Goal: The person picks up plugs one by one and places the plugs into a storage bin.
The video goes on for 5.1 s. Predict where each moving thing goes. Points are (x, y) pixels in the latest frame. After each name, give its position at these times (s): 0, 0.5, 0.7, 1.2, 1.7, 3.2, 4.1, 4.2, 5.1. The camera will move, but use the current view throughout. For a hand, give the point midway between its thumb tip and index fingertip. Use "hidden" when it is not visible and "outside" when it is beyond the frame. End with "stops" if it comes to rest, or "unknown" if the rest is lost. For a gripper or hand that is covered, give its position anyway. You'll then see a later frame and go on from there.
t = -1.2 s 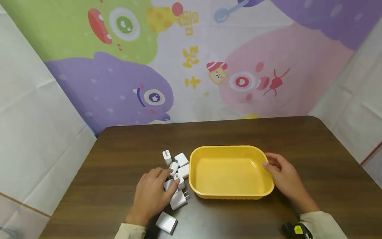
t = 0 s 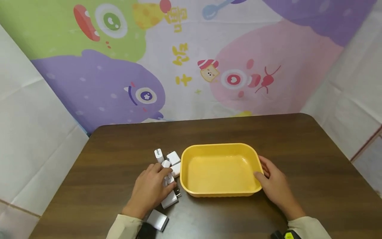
white charger plug: (169, 179) (167, 178) (163, 172) (178, 161) (194, 160) (202, 166) stops
left hand: (173, 174) (164, 174) (162, 171) (175, 158) (190, 162) (196, 162) (158, 153) (158, 153) (155, 152)

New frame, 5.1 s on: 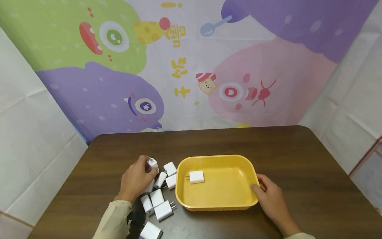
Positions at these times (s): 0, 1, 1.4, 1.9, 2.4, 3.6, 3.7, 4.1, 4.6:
white charger plug: (152, 165) (156, 163) (157, 165) (157, 163) (159, 164) (186, 174) (188, 177) (193, 187) (194, 192)
left hand: (153, 162) (158, 160) (159, 161) (159, 159) (162, 160) (184, 171) (186, 173) (190, 180) (190, 184)

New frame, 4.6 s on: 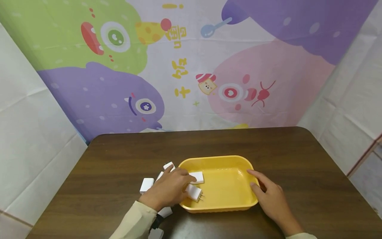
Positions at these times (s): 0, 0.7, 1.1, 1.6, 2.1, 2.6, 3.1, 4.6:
left hand: (190, 184) (184, 173) (173, 169) (161, 173) (155, 178) (152, 177) (146, 178) (147, 177)

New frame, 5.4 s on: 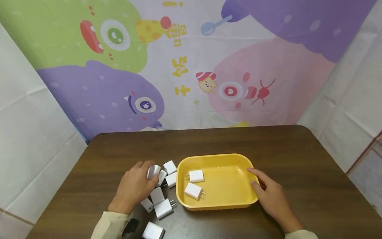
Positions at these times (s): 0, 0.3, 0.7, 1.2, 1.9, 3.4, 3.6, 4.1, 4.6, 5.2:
white charger plug: (153, 172) (160, 171) (175, 168) (189, 166) (210, 167) (235, 175) (234, 175) (229, 175) stops
left hand: (155, 166) (162, 164) (176, 163) (189, 162) (210, 163) (230, 170) (229, 169) (221, 166) (210, 158) (186, 155)

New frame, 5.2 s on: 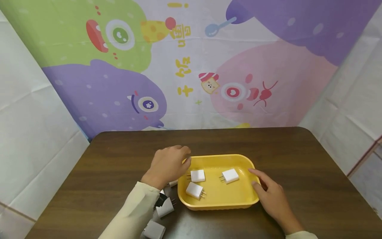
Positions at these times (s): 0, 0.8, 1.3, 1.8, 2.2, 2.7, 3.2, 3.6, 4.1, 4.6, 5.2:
white charger plug: (163, 177) (163, 177) (162, 175) (160, 176) (160, 176) (159, 175) (161, 174) (164, 171) (170, 167) (178, 164) (198, 172)
left hand: (188, 155) (163, 165) (162, 169) (162, 171) (162, 172) (160, 171) (163, 169) (166, 168) (171, 162) (179, 159) (199, 167)

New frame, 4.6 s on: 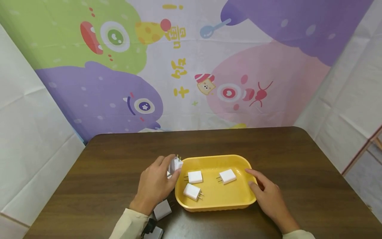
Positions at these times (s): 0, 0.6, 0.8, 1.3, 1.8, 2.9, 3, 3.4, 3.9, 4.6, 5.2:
white charger plug: (175, 165) (195, 174) (198, 175) (212, 180) (217, 180) (233, 191) stops
left hand: (176, 160) (196, 168) (200, 170) (211, 175) (215, 178) (227, 187) (228, 188) (229, 184) (229, 177) (208, 165) (180, 166)

